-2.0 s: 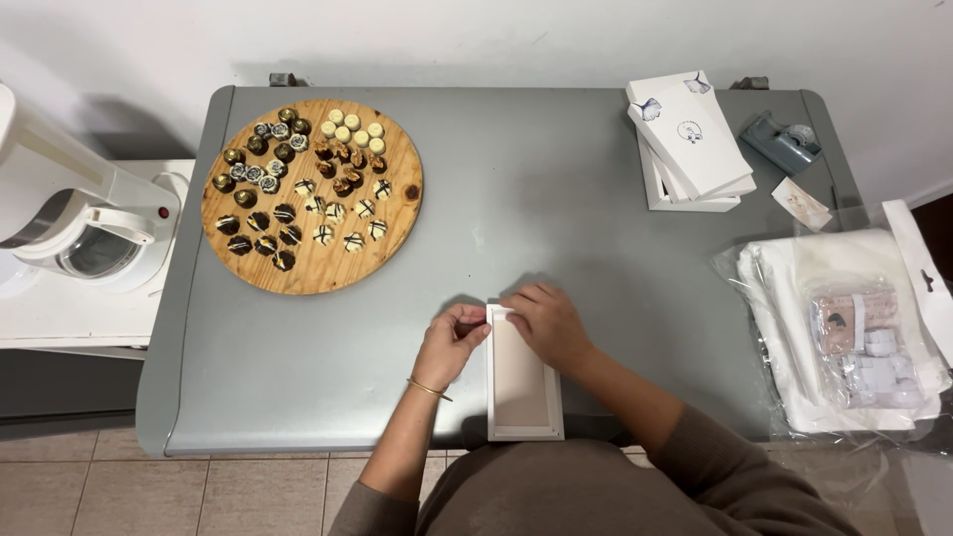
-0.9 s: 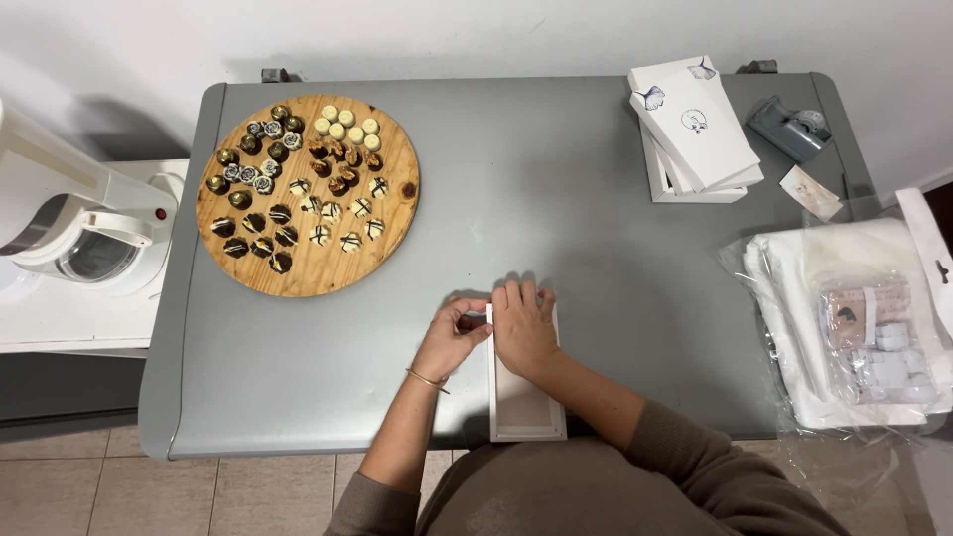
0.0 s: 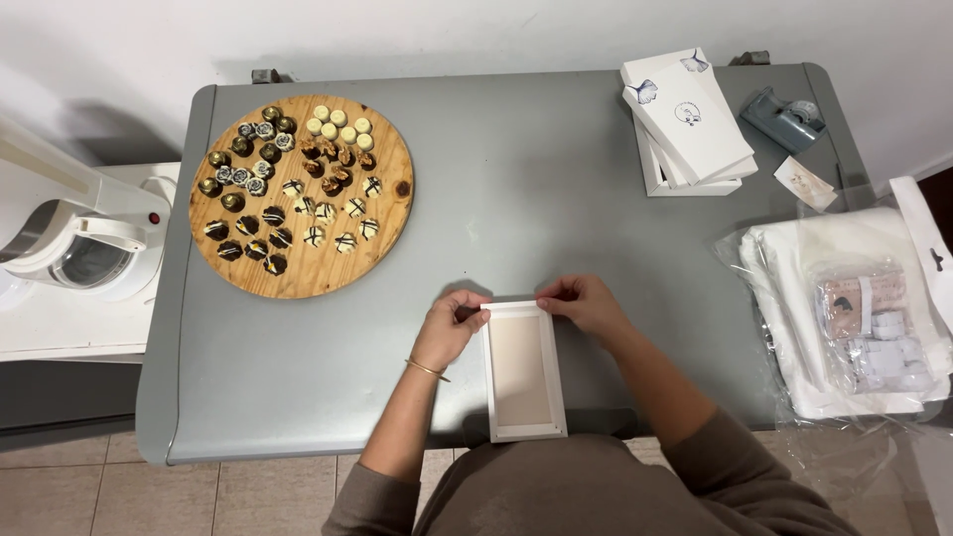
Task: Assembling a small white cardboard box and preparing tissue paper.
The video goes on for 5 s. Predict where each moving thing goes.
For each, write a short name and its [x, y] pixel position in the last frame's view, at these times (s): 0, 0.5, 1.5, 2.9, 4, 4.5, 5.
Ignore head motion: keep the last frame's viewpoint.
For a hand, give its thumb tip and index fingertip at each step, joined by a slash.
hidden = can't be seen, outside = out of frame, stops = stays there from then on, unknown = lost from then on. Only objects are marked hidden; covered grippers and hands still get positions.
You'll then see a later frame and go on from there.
small white box tray with beige bottom: [523, 371] [523, 372] [460, 288] [460, 288] [357, 385] [376, 315] [376, 315]
large white box tray: [682, 168] [682, 168] [682, 168] [682, 168] [478, 362] [426, 312] [426, 312]
stack of white box lids with blue print: [686, 118] [686, 118] [664, 133] [699, 61] [655, 95] stops
left hand: [489, 314]/[490, 305] [507, 377]/[470, 375] [627, 250]/[607, 216] [592, 200]/[539, 152] [324, 409]/[311, 406] [507, 354]/[476, 318] [706, 323]/[695, 292]
right hand: [542, 300]/[542, 297] [556, 380]/[590, 382] [684, 149]/[733, 159] [693, 166]/[745, 114] [514, 349]/[522, 301] [593, 306]/[603, 273] [785, 276]/[864, 243]

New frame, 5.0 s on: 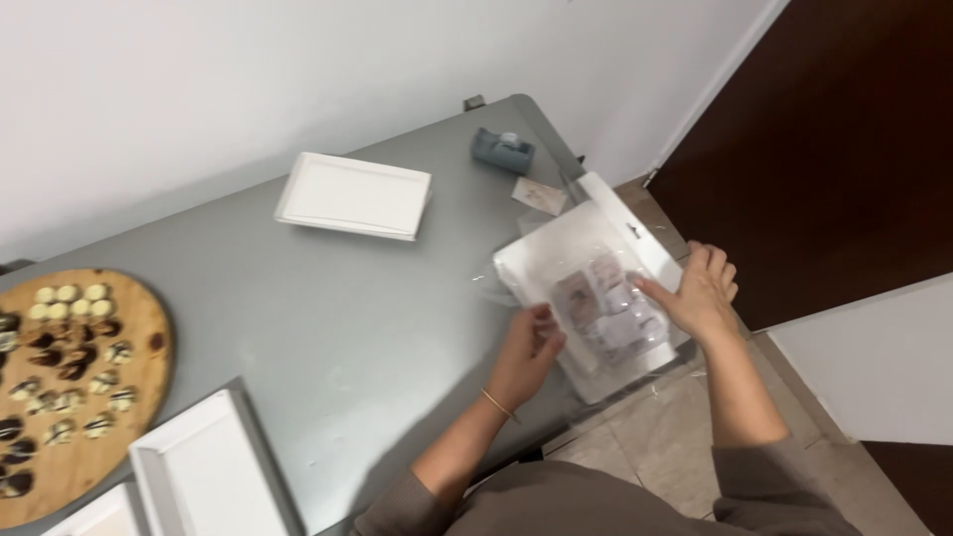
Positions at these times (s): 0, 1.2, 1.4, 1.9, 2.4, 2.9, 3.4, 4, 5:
clear bag of labels with white header: [606, 302] [691, 260] [602, 172] [562, 164] [575, 146] stops
white tissue paper sheets: [554, 274] [554, 274] [554, 274] [554, 274] [608, 315] [547, 308] [547, 308] [547, 308] [567, 302]
large clear plastic bag: [588, 365] [588, 365] [588, 365] [588, 365] [657, 321] [593, 302] [593, 308] [606, 304] [603, 303]
left hand: [566, 343]/[557, 314] [656, 292]/[640, 259] [588, 195]/[561, 173] [567, 203]/[507, 190] [562, 299]/[516, 257] [579, 383]/[524, 299] [548, 380]/[555, 321] [555, 378]/[560, 322] [578, 401]/[566, 333]
right hand: [635, 285]/[695, 244] [736, 252]/[752, 229] [827, 250]/[839, 230] [716, 334]/[758, 291] [672, 317]/[675, 301] [660, 287]/[709, 249] [700, 283]/[691, 284] [668, 298]/[647, 289] [614, 286]/[601, 277]

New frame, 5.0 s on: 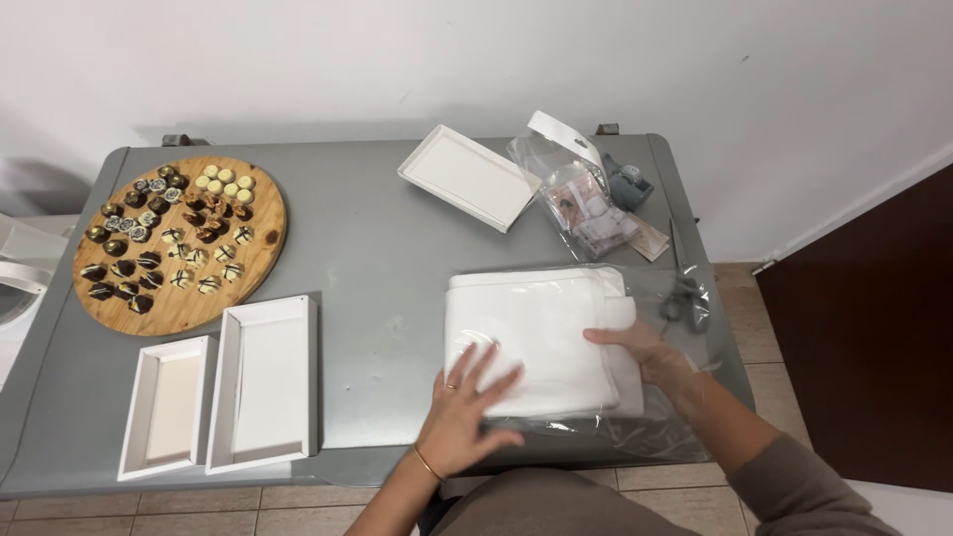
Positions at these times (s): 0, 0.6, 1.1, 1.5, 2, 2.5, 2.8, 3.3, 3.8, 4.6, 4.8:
white tissue paper sheets: [541, 341] [577, 345] [637, 347] [591, 330] [537, 311] [530, 303] [483, 314] [492, 331] [478, 314] stops
large clear plastic bag: [573, 350] [606, 362] [511, 328] [479, 319] [500, 261] stops
left hand: [522, 445]/[525, 374] [477, 305]/[478, 310] [415, 277]/[415, 288] [362, 291]/[356, 296] [493, 354]/[466, 282] [521, 344]/[531, 306] [390, 339]/[395, 345] [373, 327]/[321, 322] [386, 320]/[347, 312] [437, 365]/[419, 343] [434, 345]/[420, 327]
right hand: [585, 336]/[579, 324] [631, 369]/[642, 337] [702, 377]/[718, 345] unknown

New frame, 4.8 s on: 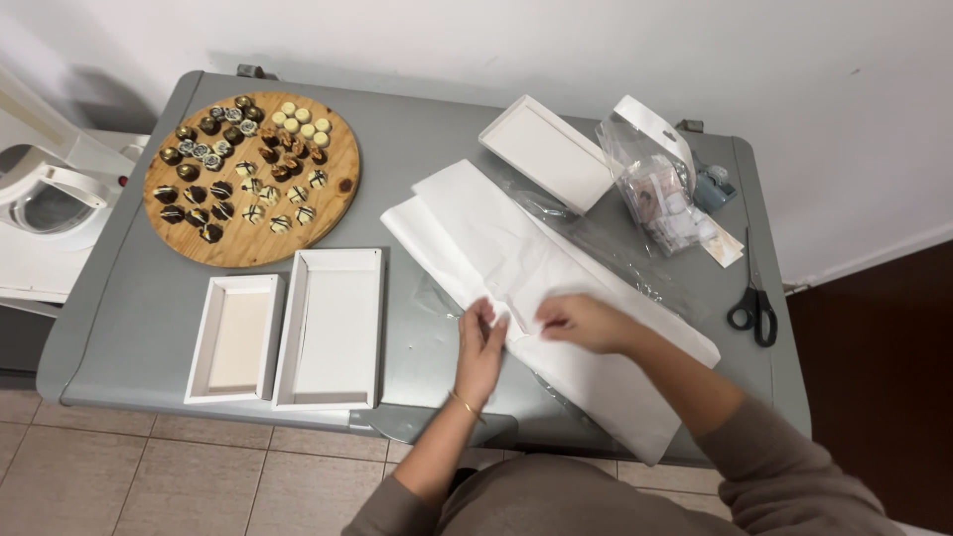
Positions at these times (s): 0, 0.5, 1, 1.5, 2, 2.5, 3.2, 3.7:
white tissue paper sheets: [546, 298] [544, 298] [553, 289] [510, 321] [510, 320] [505, 321] [498, 313] [499, 332]
left hand: [504, 322]/[488, 302] [514, 349]/[498, 306] [496, 313]/[474, 288] [431, 330]/[399, 299] [425, 321]/[401, 295] [425, 324]/[381, 297] [607, 415]/[583, 360] [648, 418]/[656, 396]
right hand: [545, 340]/[546, 325] [623, 373]/[633, 322] [585, 401]/[570, 324] [525, 413]/[516, 362] [608, 382]/[647, 320] [611, 376]/[641, 344] [635, 403]/[655, 375] [725, 330]/[737, 319]

